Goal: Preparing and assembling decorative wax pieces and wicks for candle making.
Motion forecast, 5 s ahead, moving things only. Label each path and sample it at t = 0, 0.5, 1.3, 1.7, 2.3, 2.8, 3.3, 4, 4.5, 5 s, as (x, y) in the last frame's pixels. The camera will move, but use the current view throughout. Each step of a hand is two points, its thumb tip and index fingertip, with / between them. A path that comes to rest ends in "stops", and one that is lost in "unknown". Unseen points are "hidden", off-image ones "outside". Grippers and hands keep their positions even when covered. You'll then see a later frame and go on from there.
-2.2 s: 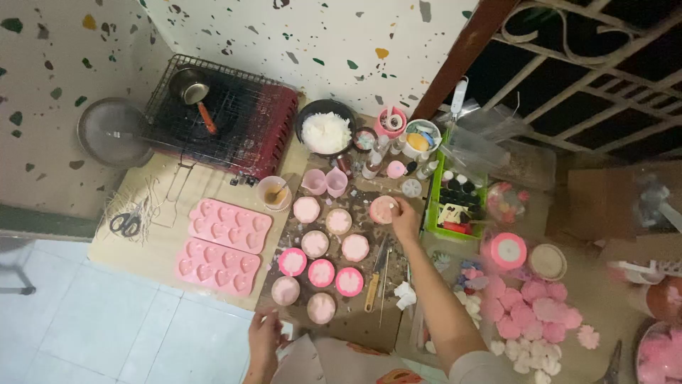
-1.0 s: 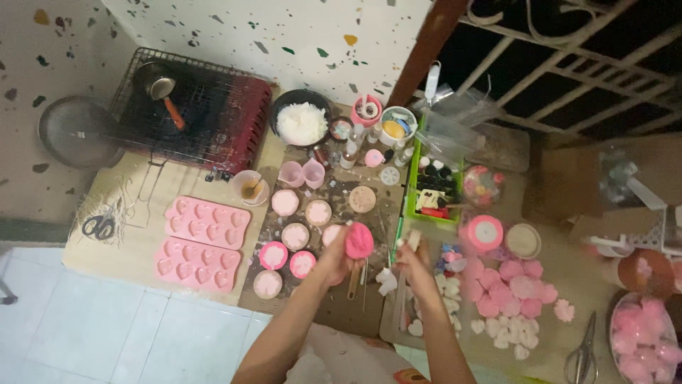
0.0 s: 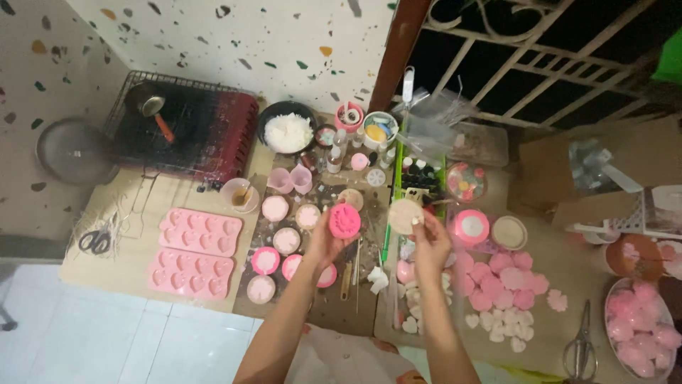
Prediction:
empty bright pink silicone mold: (344, 221) (316, 245) (267, 287) (284, 270) (310, 260) (315, 263) (320, 266) (342, 230) (355, 220) (366, 212)
empty beige silicone mold: (405, 215) (349, 233) (274, 268) (288, 253) hidden hidden (326, 263) (348, 219) hidden hidden
empty beige silicone mold: (351, 198) (351, 198) (345, 199) (346, 199) (318, 238) (331, 249) (334, 262) (353, 215) (371, 190) (369, 191)
left hand: (326, 212)/(342, 205) (328, 216)/(357, 219) (255, 261)/(273, 251) (268, 249)/(287, 243) (294, 228)/(320, 225) (310, 230)/(336, 229) (321, 243)/(341, 249) (315, 216)/(342, 226) (269, 246)/(291, 248) (258, 253)/(282, 250)
right hand: (415, 222)/(420, 213) (359, 222)/(361, 212) (353, 201)/(358, 193) (347, 214)/(344, 204) (336, 231)/(329, 218) (343, 238)/(334, 228) (326, 280)/(325, 237) (344, 229)/(341, 210) (362, 194)/(375, 177) (360, 201)/(373, 173)

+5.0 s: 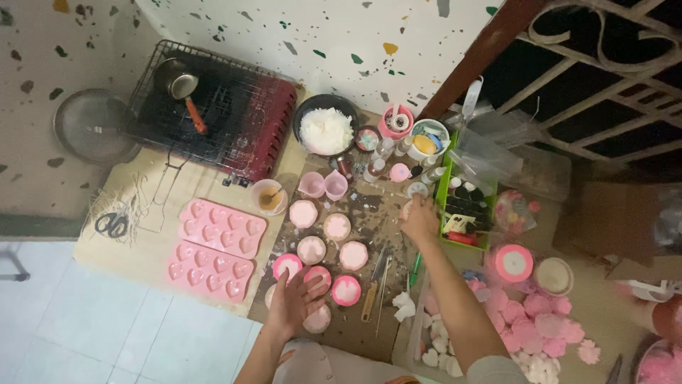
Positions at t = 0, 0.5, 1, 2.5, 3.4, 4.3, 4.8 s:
empty bright pink silicone mold: (405, 234) (418, 225) stops
empty beige silicone mold: (408, 211) (423, 212) stops
bright pink silicone flower mold: (346, 290) (342, 295) (340, 296) (414, 360) outside outside outside
pale pink wax flower: (346, 290) (341, 296) (340, 298) (417, 369) outside outside outside
left hand: (285, 270)/(309, 266) (251, 288)/(256, 295) (289, 297)/(293, 292) (424, 379)/(428, 353) outside/(429, 380) outside outside
right hand: (398, 221)/(416, 193) (345, 288)/(353, 282) (340, 313)/(346, 280) (443, 364)/(427, 358) outside outside outside

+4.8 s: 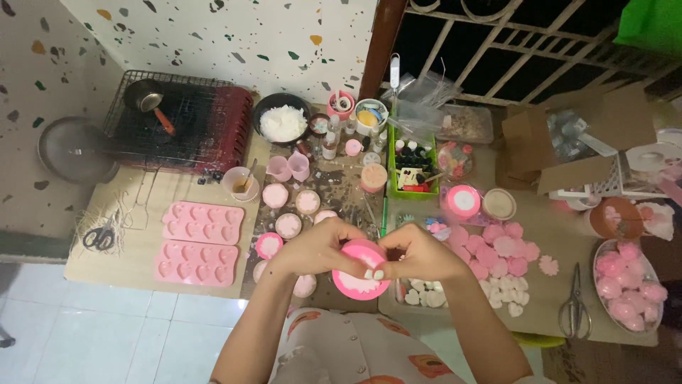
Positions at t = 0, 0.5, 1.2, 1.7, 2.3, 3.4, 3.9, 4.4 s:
bright pink silicone flower mold: (361, 270) (359, 269) (366, 238) (368, 236) (365, 231) (369, 232) (367, 217) (365, 226)
pale pink wax flower: (360, 273) (357, 273) (364, 238) (365, 236) (366, 231) (369, 232) (367, 217) (365, 226)
left hand: (364, 275)/(370, 263) (361, 274)/(374, 258) (368, 249)/(375, 234) (368, 245)/(376, 229) (362, 228)/(369, 222) (366, 227)/(374, 220) (365, 216)/(371, 208) (362, 221)/(369, 216)
right hand: (377, 279)/(377, 268) (382, 264)/(374, 265) (387, 246)/(380, 252) (391, 243)/(380, 246) (383, 243)/(376, 242) (386, 242)/(379, 244) (387, 239)/(379, 232) (388, 238)/(378, 242)

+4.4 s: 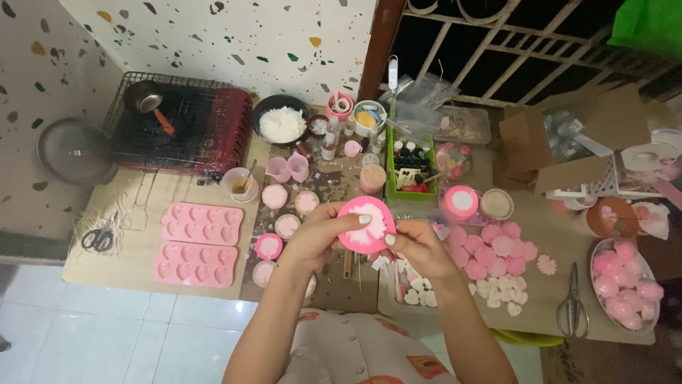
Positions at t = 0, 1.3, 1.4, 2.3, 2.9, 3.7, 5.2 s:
bright pink silicone flower mold: (365, 225) (366, 227) (367, 226) (364, 220) (367, 225) (366, 211) (363, 223)
pale pink wax flower: (365, 225) (366, 227) (366, 226) (363, 220) (366, 225) (366, 211) (364, 225)
left hand: (362, 220)/(369, 215) (357, 218)/(369, 218) (358, 218)/(369, 217) (353, 216)/(362, 218) (367, 236)/(370, 218) (362, 214)/(367, 200) (364, 225)/(364, 212)
right hand: (389, 237)/(378, 242) (384, 251)/(377, 242) (386, 247)/(379, 238) (383, 242)/(374, 234) (394, 223)/(384, 214) (384, 229)/(376, 215) (395, 232)/(387, 213)

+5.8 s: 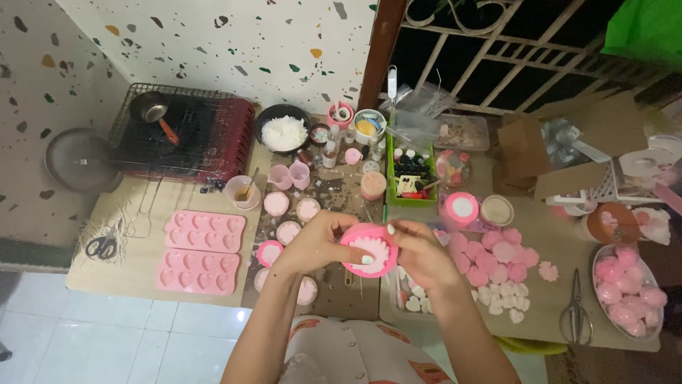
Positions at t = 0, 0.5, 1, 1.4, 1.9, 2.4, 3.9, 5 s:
bright pink silicone flower mold: (369, 251) (369, 228) (376, 243) (376, 235) (381, 230) (373, 231) (370, 181) (368, 185)
pale pink wax flower: (369, 254) (369, 229) (376, 246) (376, 237) (382, 230) (385, 240) (490, 230) (548, 291)
left hand: (365, 258)/(371, 243) (371, 236)/(373, 222) (375, 258)/(381, 237) (374, 249)/(377, 235) (364, 216)/(373, 230) (365, 228)/(377, 237) (360, 173)/(358, 172) (253, 275)/(249, 267)
right hand: (393, 229)/(385, 228) (394, 231)/(385, 220) (402, 231)/(393, 226) (405, 221)/(390, 218) (369, 252)/(418, 210) (370, 260)/(419, 217) (509, 237)/(488, 227) (542, 275)/(536, 269)

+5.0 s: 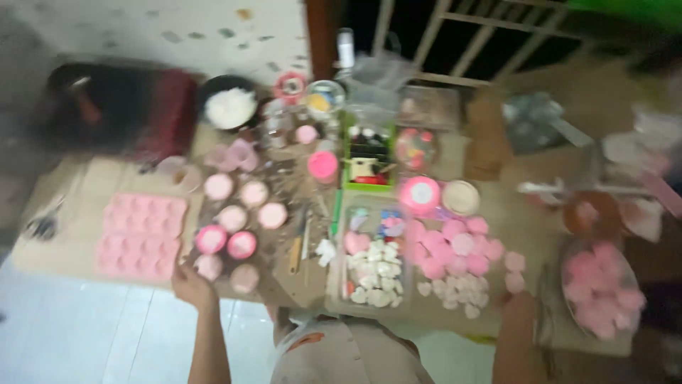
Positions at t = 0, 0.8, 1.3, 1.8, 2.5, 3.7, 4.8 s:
beige mold filled with pink wax: (244, 278) (240, 262) (252, 253) (251, 250) (243, 254) (257, 218) (262, 217)
left hand: (182, 262)/(181, 253) (253, 262)/(235, 261) (248, 250)/(257, 244) (244, 244)/(260, 240) (234, 252)/(248, 244) (248, 220)/(258, 209) (253, 217)/(271, 215)
right hand: (510, 264)/(504, 257) (285, 248)/(284, 242) (270, 256)/(273, 255) (280, 254)/(277, 257) (279, 248)/(274, 239) (285, 223)/(287, 216) (302, 217)/(297, 209)

